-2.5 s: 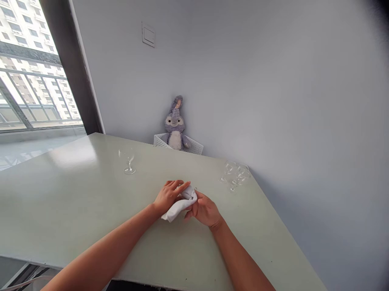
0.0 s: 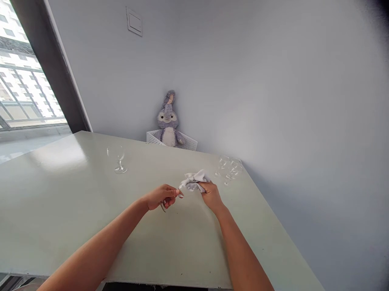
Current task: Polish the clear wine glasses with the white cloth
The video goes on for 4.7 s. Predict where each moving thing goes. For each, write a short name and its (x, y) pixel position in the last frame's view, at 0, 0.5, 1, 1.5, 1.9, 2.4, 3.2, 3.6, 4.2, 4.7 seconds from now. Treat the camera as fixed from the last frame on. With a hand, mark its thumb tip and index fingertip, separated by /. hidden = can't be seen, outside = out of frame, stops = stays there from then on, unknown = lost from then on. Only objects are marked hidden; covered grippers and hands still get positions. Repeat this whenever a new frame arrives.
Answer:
white cloth: hidden (187, 178) (190, 180) (184, 191) (178, 194) (188, 182) (174, 215) (174, 215) (174, 215) (167, 211)
clear wine glass: (181, 191) (177, 186) (184, 185) (184, 180) (174, 187) (169, 175) (182, 184) (218, 173) stops
left hand: (180, 190)/(181, 199) (178, 196)/(173, 202) (180, 191)/(183, 184) (182, 192)/(184, 183) (177, 185)/(175, 177) (174, 180)/(166, 172) (185, 191)/(177, 172) (160, 183)/(156, 173) (161, 185)/(160, 177) (142, 175)/(132, 170)

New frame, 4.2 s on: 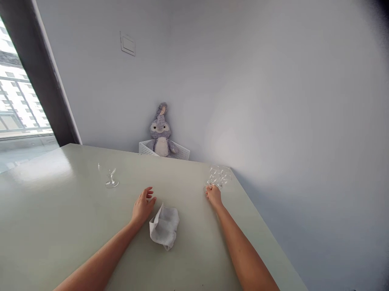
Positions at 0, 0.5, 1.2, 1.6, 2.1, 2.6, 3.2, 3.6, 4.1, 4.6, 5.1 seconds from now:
white cloth: (165, 226) (160, 226) (164, 223) (183, 203) (183, 203) (178, 212) (171, 225) (180, 216) (181, 218) (183, 213) (187, 219)
clear wine glass: (109, 175) (109, 175) (138, 173) (169, 195) (167, 197) (161, 194) (168, 197) (174, 195) (176, 203) (178, 199) (176, 209)
left hand: (154, 197)/(153, 189) (135, 189)/(125, 184) (147, 177)/(136, 169) (171, 202)/(169, 188) (173, 208)/(174, 195) (167, 198)/(164, 186) (166, 203)/(170, 191) (164, 200)/(172, 191) (174, 210)/(176, 197) (176, 205)/(177, 194) (175, 206)/(175, 212)
right hand: (209, 188)/(208, 187) (154, 247)/(156, 230) (176, 212)/(177, 221) (185, 200)/(180, 200) (185, 201)/(179, 193) unknown

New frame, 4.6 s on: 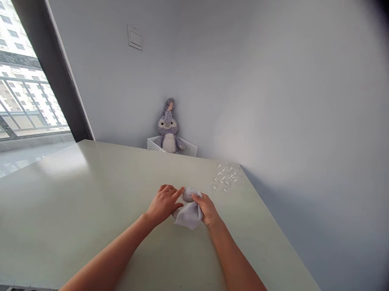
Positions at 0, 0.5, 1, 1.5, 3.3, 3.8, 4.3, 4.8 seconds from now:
white cloth: (189, 211) (194, 217) (194, 225) (201, 194) hidden (185, 211) (181, 212) (175, 204)
clear wine glass: (184, 196) (182, 206) (180, 214) (174, 201) (186, 196) (189, 188) (176, 196) (155, 179)
left hand: (182, 201)/(184, 191) (181, 202)/(182, 208) (181, 211)/(173, 223) (172, 197)/(175, 210) (183, 203)/(185, 198) (180, 200)/(186, 189) (180, 196)/(178, 186) (155, 178)/(150, 178)
right hand: (193, 195)/(189, 198) (194, 205)/(192, 206) (195, 223)/(197, 223) (218, 187)/(205, 192) unknown

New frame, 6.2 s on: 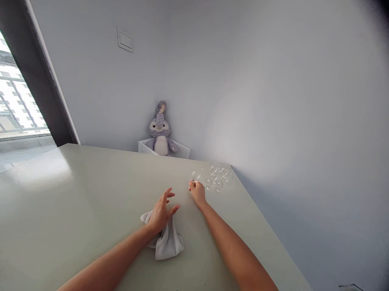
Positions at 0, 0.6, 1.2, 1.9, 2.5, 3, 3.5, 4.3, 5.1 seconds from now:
white cloth: (167, 240) (167, 240) (169, 233) (219, 209) (185, 210) (168, 207) (169, 206) (176, 191) (178, 198)
clear wine glass: (196, 179) (203, 174) stops
left hand: (177, 205)/(173, 189) (176, 205)/(173, 191) (164, 193)/(160, 185) (158, 191)/(155, 185) (157, 190)/(155, 183) (150, 189)/(147, 181) (152, 196)/(152, 189) (150, 184)/(152, 176) (153, 184)/(154, 186)
right hand: (191, 183)/(189, 185) (199, 178)/(198, 177) (177, 223)/(178, 230) (232, 203)/(226, 194) (177, 210)/(179, 196) (161, 215)/(159, 201) (182, 231)/(180, 221) (203, 200)/(201, 191) (211, 205)/(209, 205)

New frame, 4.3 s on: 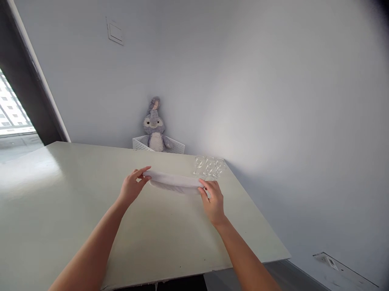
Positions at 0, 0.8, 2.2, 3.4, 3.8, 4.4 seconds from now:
white cloth: (175, 182) (177, 188) (246, 202) (115, 187) (135, 202) (173, 233)
left hand: (149, 176)/(151, 169) (152, 176)/(153, 178) (162, 191)/(164, 186) (165, 194)/(169, 187) (162, 189)/(166, 184) (167, 197)/(160, 207)
right hand: (201, 187)/(198, 180) (207, 192)/(206, 192) (248, 205)/(244, 200) (111, 199)/(113, 185) unknown

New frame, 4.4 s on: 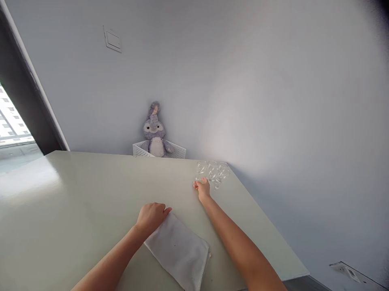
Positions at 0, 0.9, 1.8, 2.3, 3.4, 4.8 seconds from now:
clear wine glass: (210, 177) (198, 188) (177, 185) (176, 185) (113, 178) (104, 177)
clear wine glass: (201, 173) (152, 188) (122, 172) (114, 167) stops
clear wine glass: (219, 179) (219, 179) (219, 179) (219, 179) (215, 182) (152, 189)
left hand: (169, 207)/(162, 219) (159, 195)/(155, 189) (129, 175)/(127, 175) (135, 184)/(132, 177) (122, 183)/(121, 182) (156, 195)/(155, 193)
right hand: (197, 181)/(202, 175) (194, 193)/(195, 189) (173, 193)/(172, 192) (174, 195)/(171, 191) (214, 187)/(217, 185) (205, 176)/(207, 172)

